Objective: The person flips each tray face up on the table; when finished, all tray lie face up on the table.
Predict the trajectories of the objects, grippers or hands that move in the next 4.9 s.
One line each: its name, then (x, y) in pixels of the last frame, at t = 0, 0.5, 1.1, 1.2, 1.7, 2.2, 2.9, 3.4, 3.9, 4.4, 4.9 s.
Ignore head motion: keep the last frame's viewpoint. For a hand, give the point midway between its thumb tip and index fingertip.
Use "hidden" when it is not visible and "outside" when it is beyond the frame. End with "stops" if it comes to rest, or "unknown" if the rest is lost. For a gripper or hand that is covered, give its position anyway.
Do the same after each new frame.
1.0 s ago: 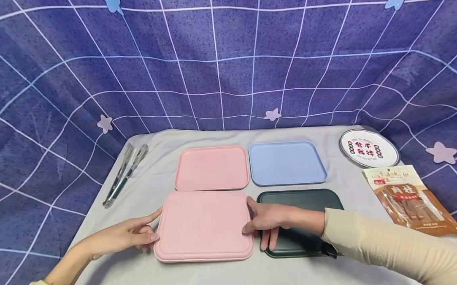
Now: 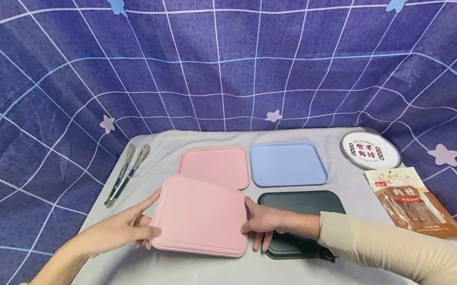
pink rectangular tray: (201, 217) (201, 212) (204, 209) (204, 208) (205, 207) (211, 208) (213, 208) (219, 209) (235, 205) (254, 203) (236, 212)
left hand: (156, 208) (159, 202) (164, 196) (164, 196) (168, 197) (173, 198) (183, 195) (190, 200) (186, 204) (178, 197) (180, 210)
right hand: (236, 213) (236, 210) (234, 209) (232, 206) (190, 183) (181, 179) (190, 174) (199, 176) (221, 165) (257, 159) (257, 173)

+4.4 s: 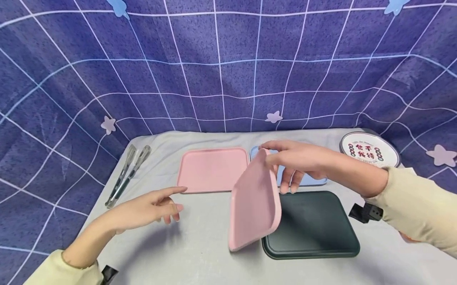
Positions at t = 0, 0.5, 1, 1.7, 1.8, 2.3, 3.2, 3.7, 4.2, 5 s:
pink rectangular tray: (254, 203) (236, 213) (226, 210) (217, 212) (216, 213) (211, 216) (209, 223) stops
left hand: (179, 197) (181, 210) (178, 210) (167, 206) (166, 207) (162, 207) (162, 213) (164, 213) stops
right hand: (258, 160) (257, 173) (254, 175) (251, 189) (250, 192) (247, 197) (246, 205) stops

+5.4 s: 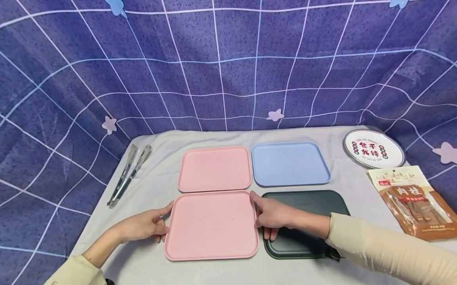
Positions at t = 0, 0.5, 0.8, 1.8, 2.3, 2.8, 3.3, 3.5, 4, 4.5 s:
left hand: (168, 215) (169, 216) (168, 216) (169, 216) (169, 215) (168, 211) (194, 185) (219, 191) (254, 209) (260, 217)
right hand: (247, 207) (247, 207) (247, 207) (246, 206) (245, 206) (248, 202) (283, 188) (300, 191) (345, 204) (342, 209)

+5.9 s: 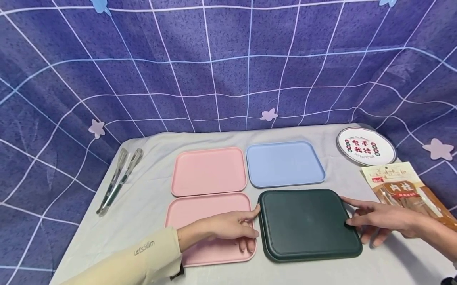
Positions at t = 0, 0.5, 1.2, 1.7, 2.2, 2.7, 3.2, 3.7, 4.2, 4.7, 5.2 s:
dark green rectangular tray: (308, 225) (310, 220) (308, 217) (304, 210) (304, 207) (305, 208) (307, 208) (308, 208) (309, 208) (312, 209) (318, 206)
left hand: (255, 220) (259, 215) (264, 207) (267, 196) (271, 191) (274, 192) (276, 192) (277, 194) (279, 194) (285, 196) (290, 206)
right hand: (341, 208) (340, 208) (340, 213) (332, 210) (329, 208) (301, 167) (275, 160) (271, 168) (274, 170) (279, 169) (287, 162)

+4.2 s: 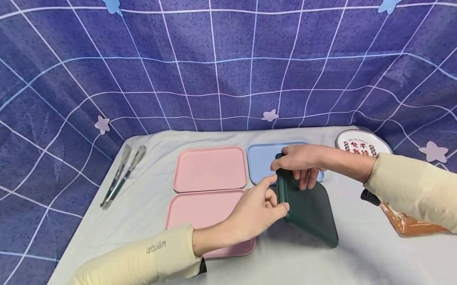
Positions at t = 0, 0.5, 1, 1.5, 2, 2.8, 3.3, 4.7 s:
dark green rectangular tray: (307, 203) (311, 204) (317, 201) (341, 191) (330, 193) (315, 196) (310, 205) (305, 216)
left hand: (279, 189) (285, 191) (289, 201) (270, 208) (263, 199) (253, 191) (250, 196) (252, 204)
right hand: (274, 168) (279, 167) (287, 159) (332, 142) unknown

